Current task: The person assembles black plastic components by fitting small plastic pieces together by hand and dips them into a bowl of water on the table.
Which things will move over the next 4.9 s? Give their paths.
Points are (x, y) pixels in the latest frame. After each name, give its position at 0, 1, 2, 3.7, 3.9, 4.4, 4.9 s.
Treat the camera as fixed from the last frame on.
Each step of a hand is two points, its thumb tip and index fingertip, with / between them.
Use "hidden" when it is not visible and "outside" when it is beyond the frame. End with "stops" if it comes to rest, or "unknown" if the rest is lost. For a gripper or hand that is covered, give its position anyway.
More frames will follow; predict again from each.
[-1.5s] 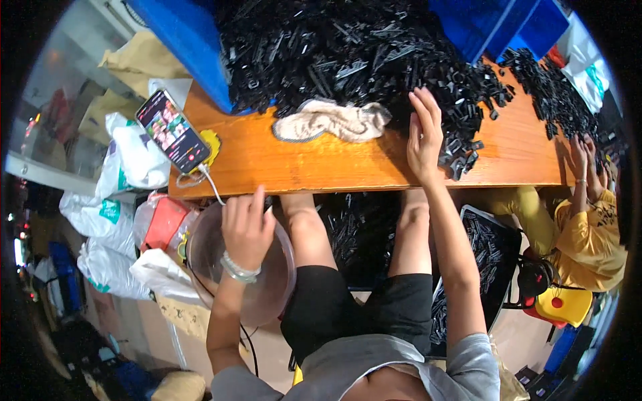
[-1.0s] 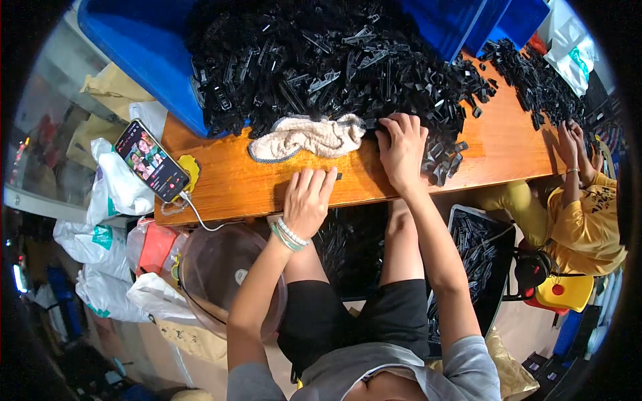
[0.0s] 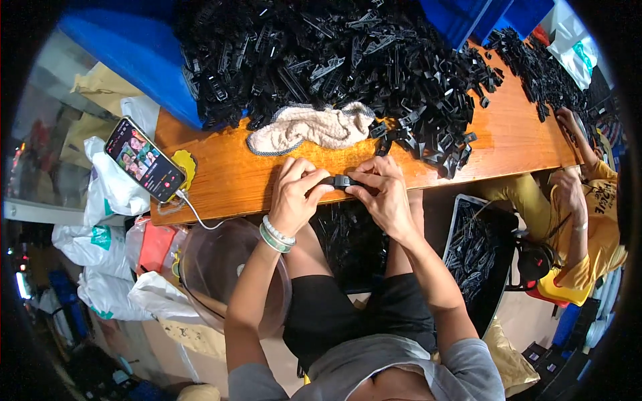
long black plastic piece: hidden (244, 150) (246, 239) (336, 177) (334, 178) hidden hidden
left hand: (329, 187)/(325, 173) (233, 173)/(226, 160) (231, 254)/(230, 241) (327, 181)/(322, 172) (322, 182)/(317, 175) (296, 161)/(293, 155) (229, 129)/(218, 120)
right hand: (351, 191)/(352, 175) (380, 202)/(380, 191) (405, 172)/(396, 157) (368, 179)/(365, 164) (364, 180)/(360, 163) (367, 216)/(363, 203) (384, 197)/(384, 191)

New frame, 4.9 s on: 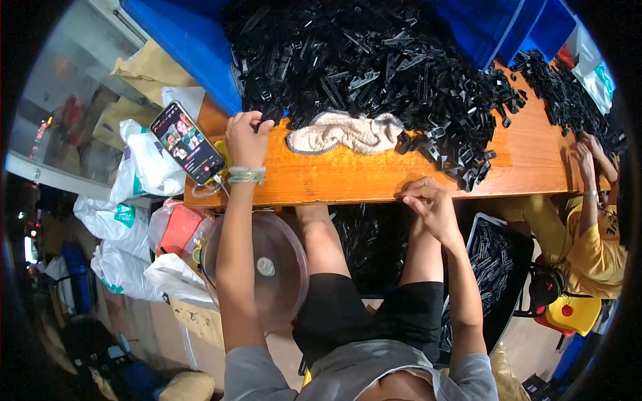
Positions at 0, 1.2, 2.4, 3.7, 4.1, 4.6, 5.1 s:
long black plastic piece: (261, 121) (363, 174) (360, 178) hidden hidden hidden hidden
small black plastic clip: hidden (406, 135) (377, 175) hidden hidden hidden hidden
long black plastic piece: hidden hidden hidden (273, 140) (252, 278) hidden hidden
left hand: (267, 124)/(258, 115) (358, 180)/(357, 165) (348, 182)/(346, 172) (264, 155)/(261, 146) (246, 277)/(243, 274) (235, 238)/(234, 239) (359, 180)/(351, 167)
right hand: (405, 201)/(406, 196) (410, 147)/(408, 141) (386, 183)/(382, 168) (412, 203)/(411, 194) (411, 195)/(411, 190) (415, 194)/(413, 182) (396, 162)/(398, 146)

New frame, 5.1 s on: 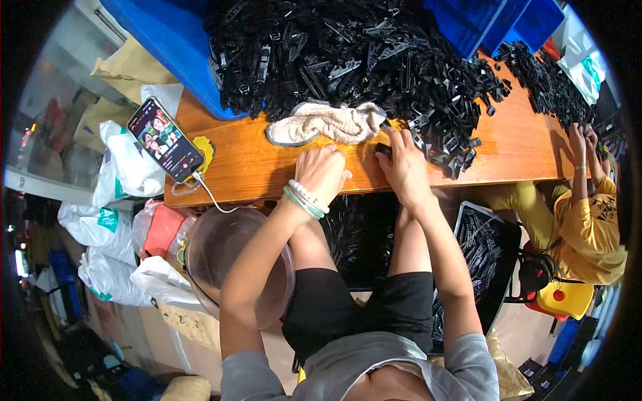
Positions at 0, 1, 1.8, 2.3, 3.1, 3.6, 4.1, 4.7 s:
cream cloth with dark trim: (326, 122) (326, 122) (326, 122) (326, 122) (358, 123) (356, 128) stops
small black plastic clip: (384, 150) (343, 168) (356, 161) (342, 167) hidden hidden hidden hidden
long black plastic piece: hidden hidden hidden hidden hidden hidden (254, 198) (266, 241)
left hand: (344, 173)/(335, 161) (316, 176)/(314, 165) (321, 174)/(317, 161) (324, 176)/(323, 163) (359, 150)/(354, 133) (309, 96)/(317, 82) (259, 206)/(255, 178) (263, 241)/(257, 233)
right hand: (381, 154)/(383, 138) (359, 170)/(354, 162) (363, 168)/(361, 153) (353, 169)/(348, 156) (387, 134)/(389, 127) (400, 155)/(401, 136) (406, 150)/(402, 138) (401, 153)/(396, 140)

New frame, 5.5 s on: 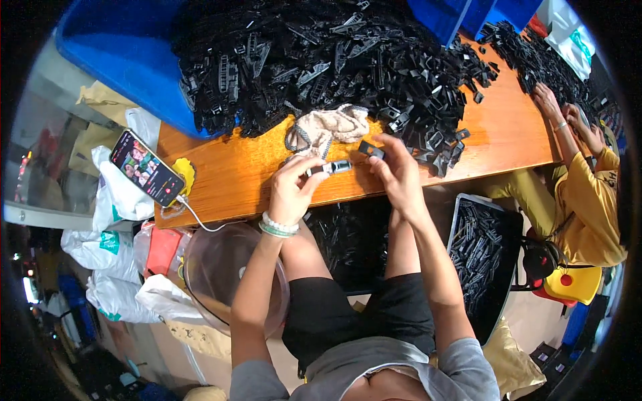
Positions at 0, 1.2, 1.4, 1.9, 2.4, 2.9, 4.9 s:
long black plastic piece: hidden (274, 118) (272, 130) (235, 263) (287, 233) (343, 185) hidden
small black plastic clip: hidden (393, 154) (388, 159) (395, 154) (395, 158) (374, 168) hidden
left hand: (324, 174)/(322, 162) (269, 128)/(265, 120) (267, 136)/(261, 136) (239, 274)/(232, 261) (291, 239)/(275, 227) (338, 193)/(334, 164) (212, 282)/(212, 273)
right hand: (371, 157)/(371, 135) (391, 155)/(396, 142) (380, 158)/(386, 144) (384, 152)/(391, 142) (384, 160)/(390, 147) (380, 176)/(384, 164) (361, 153)/(356, 137)

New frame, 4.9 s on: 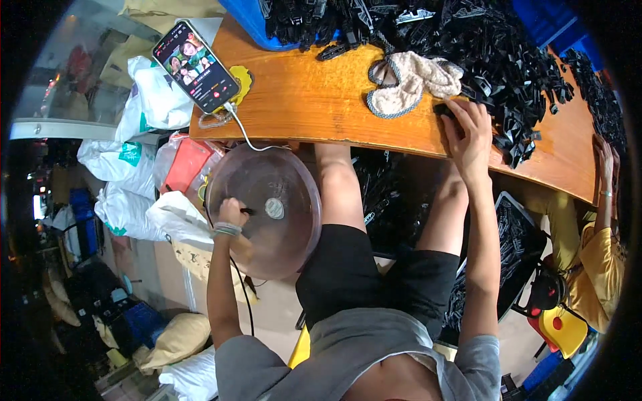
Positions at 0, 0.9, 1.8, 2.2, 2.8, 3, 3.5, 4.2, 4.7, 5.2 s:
long black plastic piece: (247, 212) (410, 131) hidden hidden hidden hidden hidden hidden hidden hidden
small black plastic clip: (442, 109) (438, 134) hidden hidden hidden hidden hidden hidden hidden hidden
long black plastic piece: (334, 50) (334, 50) (344, 54) (309, 102) (272, 210) (275, 214) (265, 196) (431, 136) (422, 140) hidden
small black plastic clip: hidden hidden hidden (470, 119) (473, 118) (474, 118) (481, 117) (464, 130) (433, 141) hidden
left hand: (238, 206)/(241, 197) (401, 131)/(407, 104) (339, 60)/(336, 51) (295, 113)/(292, 104) (268, 214)/(265, 206) (269, 214)/(269, 206) (263, 196)/(260, 191) (423, 143)/(432, 110) (416, 145)/(415, 133) (361, 64)/(342, 63)
right hand: (446, 116)/(448, 98) (440, 147)/(445, 132) (476, 132)/(483, 122) (473, 129)/(474, 113) (476, 127)/(474, 110) (476, 130)/(474, 108) (484, 126)/(483, 111) (467, 141)/(467, 121) (440, 150)/(438, 133) (470, 118)/(473, 113)

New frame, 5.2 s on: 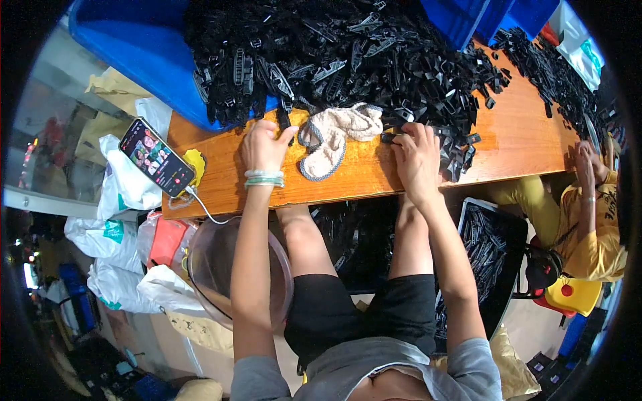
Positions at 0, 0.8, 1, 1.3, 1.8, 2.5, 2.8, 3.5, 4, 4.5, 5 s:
long black plastic piece: (285, 125) (256, 263) (328, 225) (359, 178) (359, 179) hidden hidden hidden hidden hidden hidden
small black plastic clip: (390, 138) (395, 146) (398, 146) (389, 156) (376, 177) hidden hidden hidden hidden hidden hidden
long black plastic piece: hidden hidden hidden hidden hidden (278, 89) (274, 94) (248, 289) (349, 183) (332, 184) (341, 182)
small black plastic clip: hidden hidden hidden hidden hidden hidden (431, 170) (416, 160) (418, 167) (354, 181) (362, 178)
left hand: (288, 126)/(272, 130) (254, 270)/(251, 271) (317, 230)/(314, 219) (349, 184)/(346, 173) (346, 187)/(344, 176) (282, 86)/(276, 95) (284, 106)/(289, 110) (242, 298)/(234, 295) (347, 196)/(334, 185) (335, 189)/(329, 176) (335, 187)/(329, 175)
right hand: (396, 144)/(398, 139) (401, 154)/(403, 147) (402, 156)/(406, 148) (394, 154)/(383, 143) (381, 183)/(380, 171) (447, 187)/(453, 173) (430, 178)/(434, 166) (429, 165)/(424, 157) (417, 177)/(417, 160) (359, 179)/(357, 162) (372, 187)/(371, 170)

